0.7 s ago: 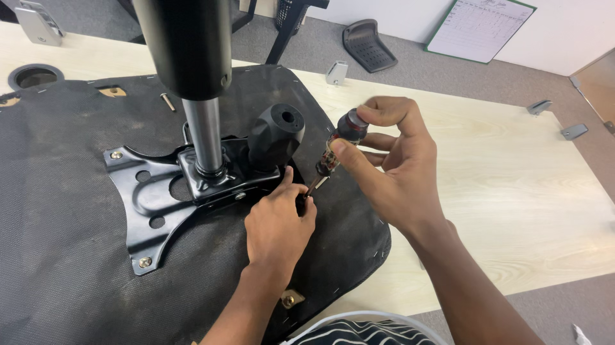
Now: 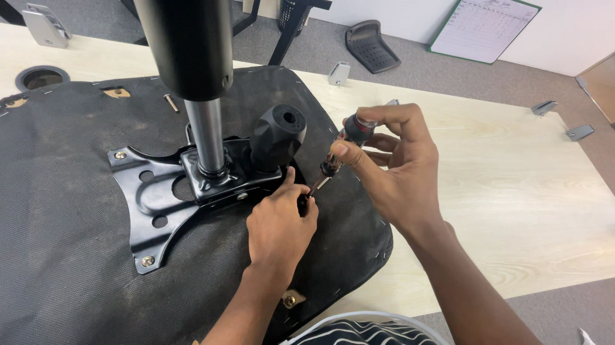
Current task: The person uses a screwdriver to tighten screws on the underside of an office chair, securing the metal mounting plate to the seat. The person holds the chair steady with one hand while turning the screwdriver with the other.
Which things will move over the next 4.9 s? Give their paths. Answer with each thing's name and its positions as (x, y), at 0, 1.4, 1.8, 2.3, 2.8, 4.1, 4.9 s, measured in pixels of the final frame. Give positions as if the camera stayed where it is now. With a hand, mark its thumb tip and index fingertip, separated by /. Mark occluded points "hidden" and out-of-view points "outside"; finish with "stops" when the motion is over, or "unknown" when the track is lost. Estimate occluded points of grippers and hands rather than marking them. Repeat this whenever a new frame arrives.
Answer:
left hand: (308, 203)/(303, 196) (307, 200)/(302, 196) (309, 200)/(302, 195) (308, 201)/(301, 195) (309, 204)/(298, 183) stops
right hand: (340, 147)/(362, 116) (355, 144)/(368, 117) (344, 151)/(381, 120) (363, 144)/(369, 116) (375, 150)/(376, 115) (363, 145)/(373, 116) (339, 153)/(359, 117)

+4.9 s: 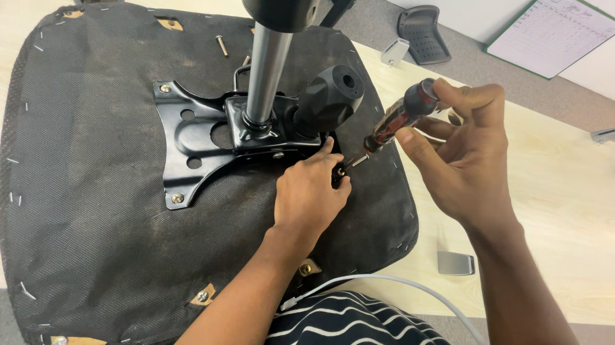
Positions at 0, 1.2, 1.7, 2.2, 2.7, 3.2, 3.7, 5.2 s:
red and black screwdriver: (392, 123) (389, 119) (390, 123) (395, 127) (397, 124) (405, 122) (390, 127) (388, 134)
left hand: (344, 178)/(339, 160) (345, 179)/(340, 163) (344, 180)/(339, 164) (345, 179)/(339, 164) (343, 179)/(337, 162) (344, 180)/(338, 162) (345, 178)/(339, 164) (345, 177)/(340, 173)
right hand: (402, 130)/(436, 94) (397, 125)/(423, 84) (414, 128)/(427, 91) (387, 122)/(439, 87) (419, 120)/(435, 87) (409, 112)/(443, 84) (405, 132)/(424, 95) (406, 133)/(427, 95)

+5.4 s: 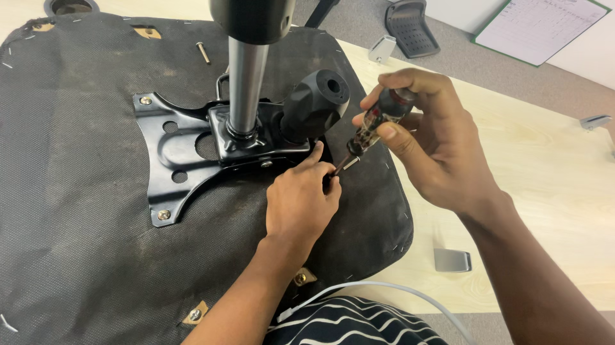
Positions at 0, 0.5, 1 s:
red and black screwdriver: (370, 128) (349, 141) (368, 132)
right hand: (384, 129)/(390, 88) (351, 146)/(350, 106) (375, 124)/(385, 86)

